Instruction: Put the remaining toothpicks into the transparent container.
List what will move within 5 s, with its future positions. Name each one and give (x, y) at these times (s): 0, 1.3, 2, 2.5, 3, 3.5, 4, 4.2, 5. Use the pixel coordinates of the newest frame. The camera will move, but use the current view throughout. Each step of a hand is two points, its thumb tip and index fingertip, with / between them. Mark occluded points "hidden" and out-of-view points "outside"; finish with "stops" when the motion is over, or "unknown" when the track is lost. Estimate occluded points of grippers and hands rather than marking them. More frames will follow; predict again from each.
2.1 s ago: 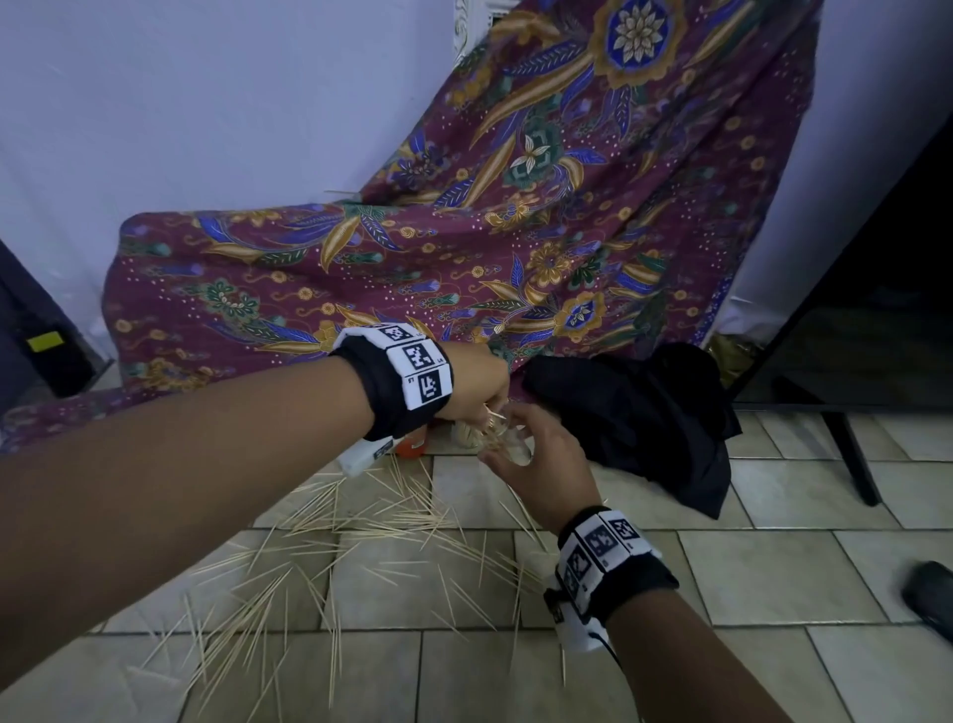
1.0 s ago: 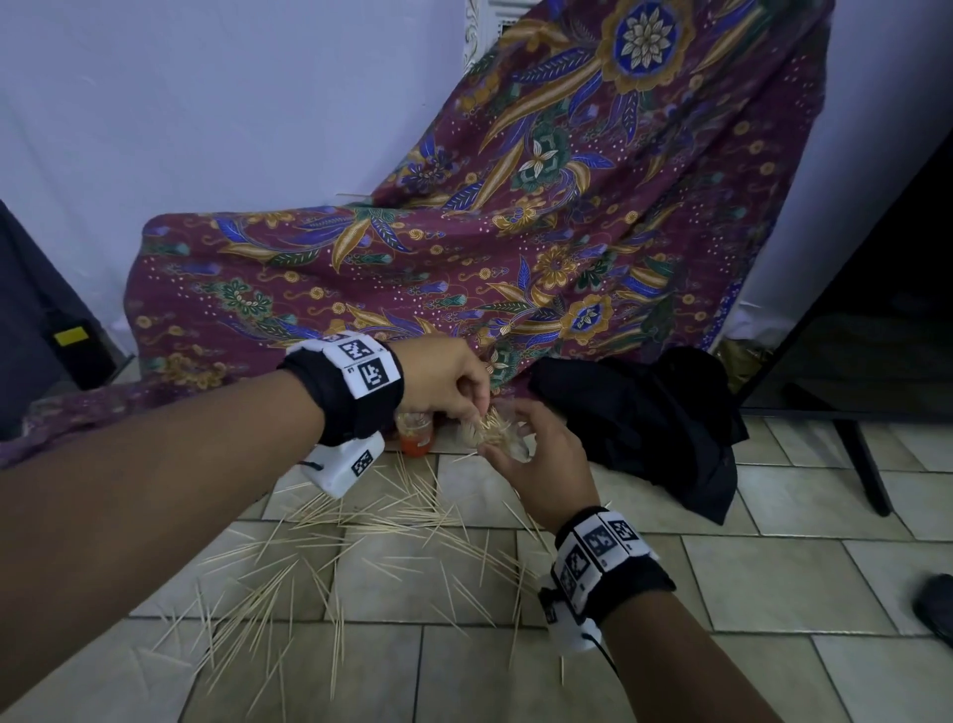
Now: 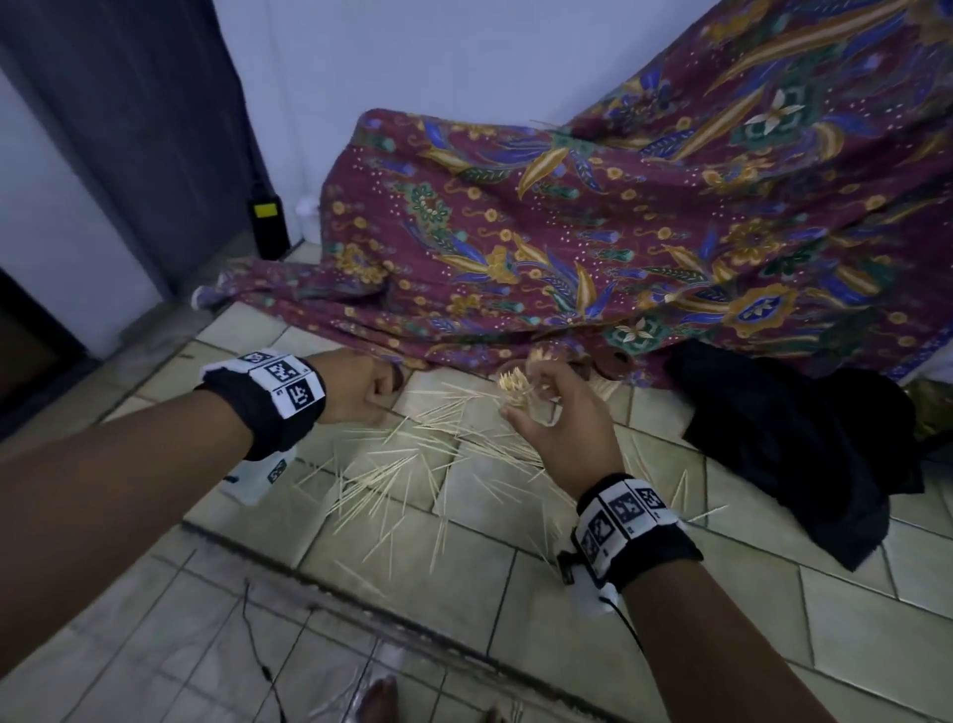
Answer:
transparent toothpick container: (527, 395) (458, 424) (488, 428) (487, 426) (501, 428) (499, 415) (535, 417) (546, 422) (550, 419)
loose wooden toothpicks: (424, 455) (401, 471) (426, 461) (433, 457) (437, 464) (420, 460) (464, 467) (461, 461) (455, 458)
left hand: (386, 419)/(382, 397) (353, 520)/(375, 474) (393, 536)/(402, 456) (369, 599)/(431, 486) (423, 472)/(440, 424) (362, 516)/(369, 493) (452, 477)/(458, 457) (405, 480)/(414, 443) (363, 419)/(376, 420)
right hand: (503, 409)/(524, 373) (436, 443)/(454, 402) (464, 444)/(485, 406) (462, 442)/(485, 404) (474, 443)/(498, 403) (474, 432)/(494, 393) (508, 432)/(529, 391) (520, 434)/(542, 395) (523, 431)/(546, 397)

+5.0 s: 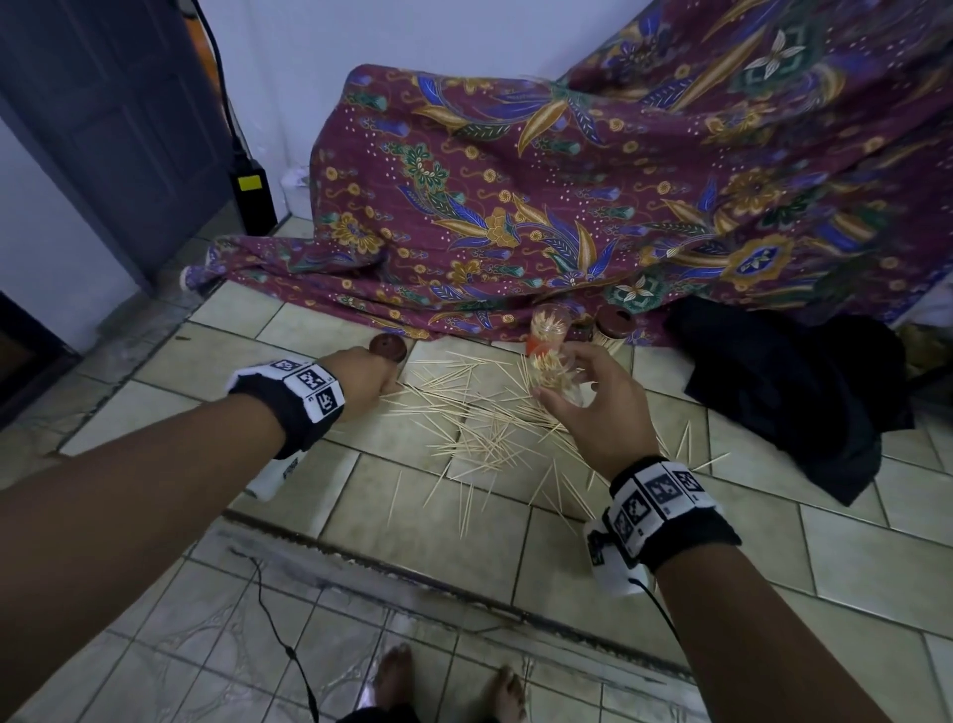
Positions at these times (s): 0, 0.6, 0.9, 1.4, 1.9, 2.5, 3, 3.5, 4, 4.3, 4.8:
transparent toothpick container: (563, 377) (552, 378) (549, 377) (538, 377) (507, 373) (534, 379) (546, 377) (564, 380) stops
loose wooden toothpicks: (476, 420) (476, 420) (476, 420) (468, 427) (459, 430) (474, 439) (479, 440) (487, 439) (504, 433) stops
left hand: (373, 389)/(385, 390) (363, 367)/(398, 353) (369, 371)/(391, 366) (420, 411)/(434, 423) (322, 427)/(341, 434) (433, 455)/(438, 446) (441, 511)/(433, 502) (439, 550)/(433, 513) (480, 496)/(458, 472) (476, 481)/(461, 460) (478, 489)/(451, 451)
right hand: (537, 391)/(558, 355) (524, 392)/(544, 352) (523, 389)/(543, 346) (513, 391)/(533, 349) (481, 391)/(494, 350) (506, 393)/(526, 351) (521, 391)/(539, 349) (536, 392)/(557, 356) stops

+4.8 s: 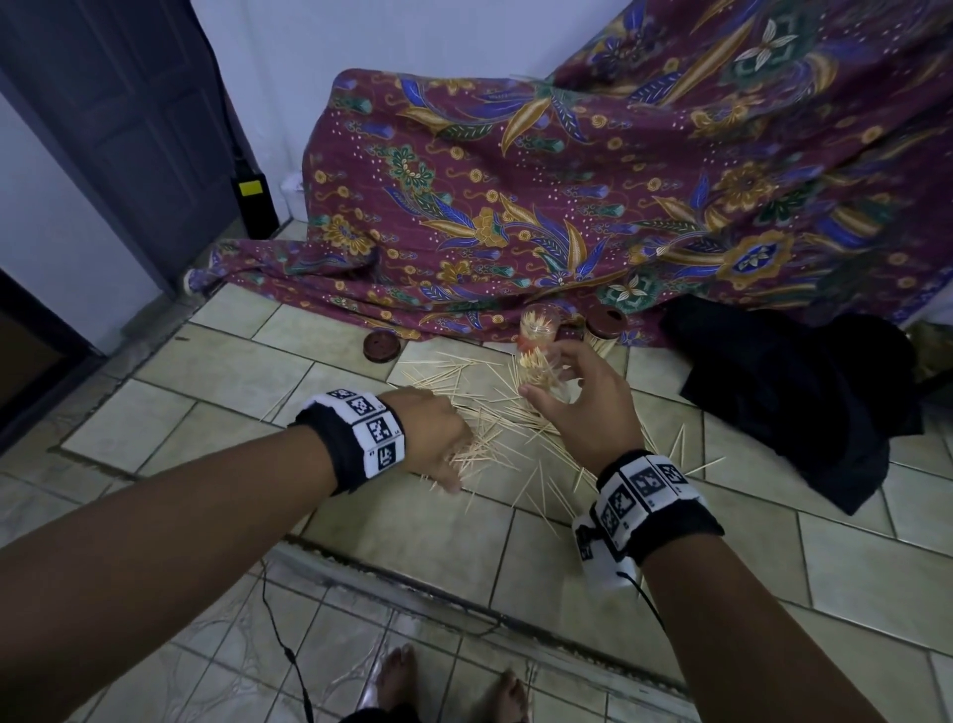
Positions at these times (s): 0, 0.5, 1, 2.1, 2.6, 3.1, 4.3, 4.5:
transparent toothpick container: (548, 376) (557, 374) (561, 371) (569, 371) (568, 370) (569, 370) (544, 355) (545, 353)
large bunch of toothpicks: hidden hidden (479, 431) (499, 435) (506, 424) (506, 389) (538, 267) (544, 286)
loose wooden toothpicks: (484, 429) (474, 424) (499, 432) (516, 431) stops
left hand: (460, 489)/(434, 451) (417, 414)/(403, 410) (453, 393)/(466, 385) (479, 451)/(485, 437) (465, 421)/(490, 422) (491, 396)/(490, 399) (543, 273)/(549, 261) (550, 289)/(554, 278)
right hand: (522, 388)/(543, 351) (532, 385)/(555, 352) (537, 380)/(558, 345) (544, 381)/(568, 347) (544, 380)/(566, 344) (545, 380)/(569, 343) (518, 370)/(540, 335) (518, 368)/(542, 329)

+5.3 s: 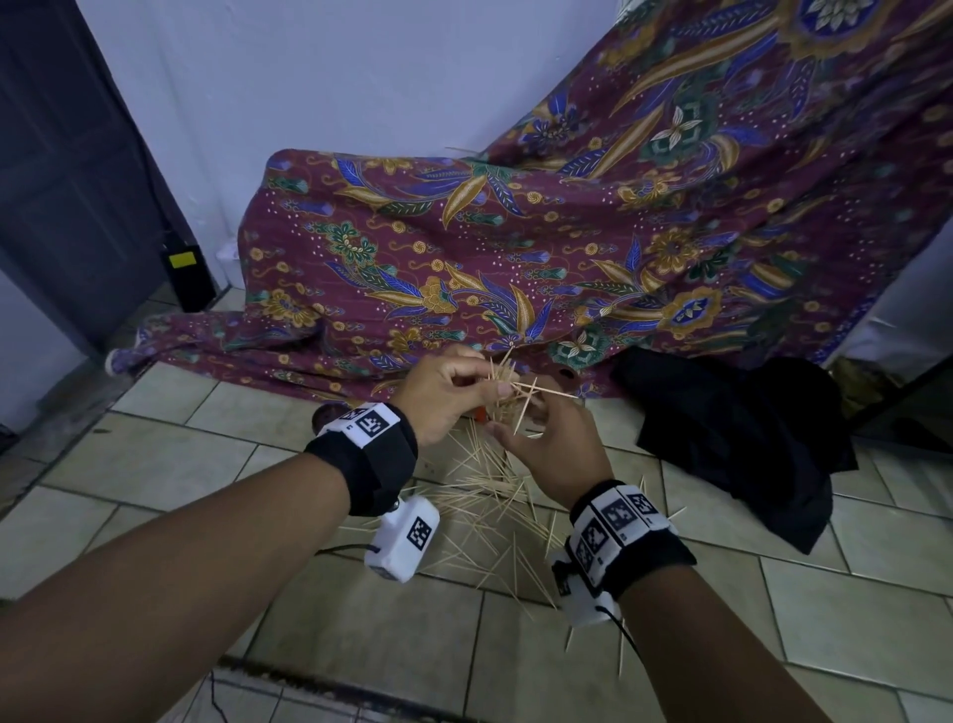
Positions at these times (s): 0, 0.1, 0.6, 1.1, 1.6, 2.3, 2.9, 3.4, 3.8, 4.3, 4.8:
large bunch of toothpicks: (511, 385) (510, 387) (516, 394) (521, 394) (520, 394) (515, 389) (498, 388) (500, 388) (500, 402) (499, 399) (509, 412)
left hand: (507, 385)/(513, 372) (507, 386)/(514, 374) (507, 385)/(510, 385) (515, 393)/(518, 390) (522, 412)/(506, 401) (523, 397)/(523, 382) (499, 368)/(506, 367) (494, 389)/(511, 364) (498, 417)/(523, 384) (488, 420)/(512, 382) (419, 474)/(424, 410)

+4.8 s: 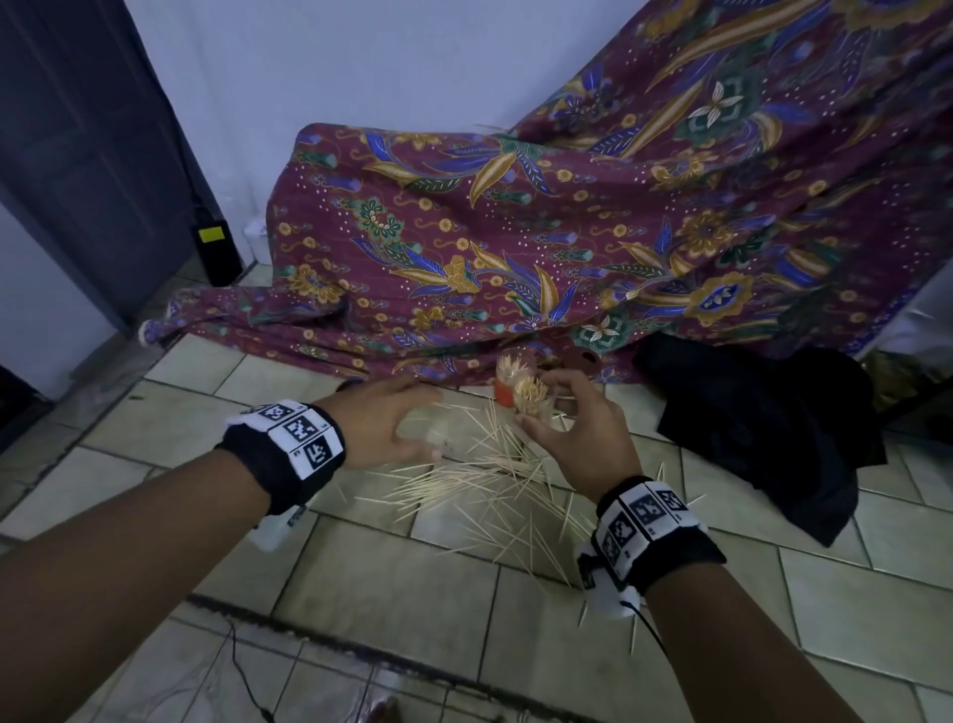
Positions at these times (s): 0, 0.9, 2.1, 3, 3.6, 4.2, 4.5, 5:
transparent toothpick container: (542, 405) (556, 422) (548, 409) (528, 405) (528, 398) (534, 392) (540, 399) (555, 401)
large bunch of toothpicks: (530, 394) (543, 412) (534, 400) hidden hidden hidden hidden hidden
small bunch of toothpicks: (439, 477) (459, 469) (471, 400) (516, 389) (514, 379) (524, 379) (528, 380) (544, 387)
left hand: (440, 451)/(445, 389) (421, 478)/(430, 476) (454, 398)/(435, 409) (512, 378)/(506, 377) (518, 362)/(536, 351) (520, 365)/(524, 366) (512, 339)/(530, 331) (509, 388)/(556, 357)
right hand: (518, 419)/(542, 380) (534, 438)/(552, 400) (523, 425)/(545, 387) (500, 421)/(522, 382) (504, 416)/(523, 376) (511, 407)/(531, 368) (514, 413)/(537, 376) (531, 415)/(556, 378)

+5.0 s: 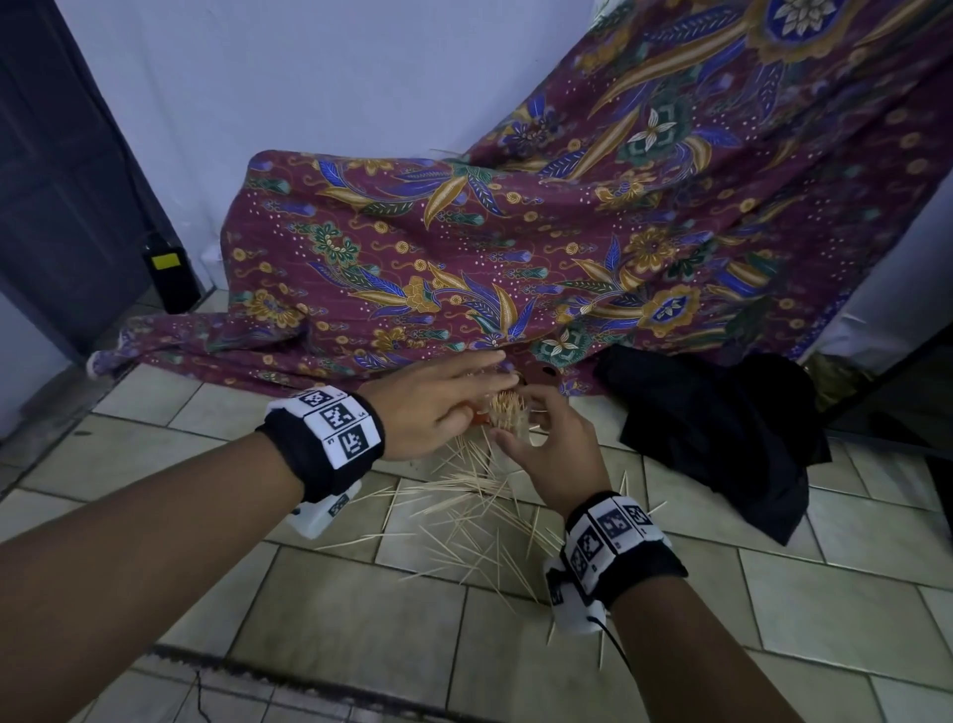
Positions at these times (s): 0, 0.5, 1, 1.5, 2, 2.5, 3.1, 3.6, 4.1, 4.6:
transparent toothpick container: (515, 416) (524, 421) (565, 452) (572, 467) (552, 456) (539, 452) (500, 452) (485, 449) (489, 447) (492, 443)
loose wooden toothpicks: (474, 499) (474, 499) (474, 499) (474, 499) (474, 499) (474, 499) (474, 499) (474, 499) (454, 507) (455, 504)
left hand: (468, 404)/(513, 372) (468, 435)/(514, 405) (419, 446)/(465, 428) (436, 468)/(437, 471) (376, 435)/(428, 415) (360, 460)/(361, 469) (353, 489)/(364, 487) (297, 521)/(318, 523) (389, 527)/(398, 502) (363, 531)/(375, 542)
right hand: (493, 431)/(516, 393) (502, 438)/(522, 402) (541, 468)/(568, 433) (548, 480)/(575, 446) (528, 473)/(554, 436) (516, 466)/(540, 428) (476, 470)/(495, 427) (464, 469)/(482, 425) (466, 463)/(488, 423) (472, 459)/(492, 421)

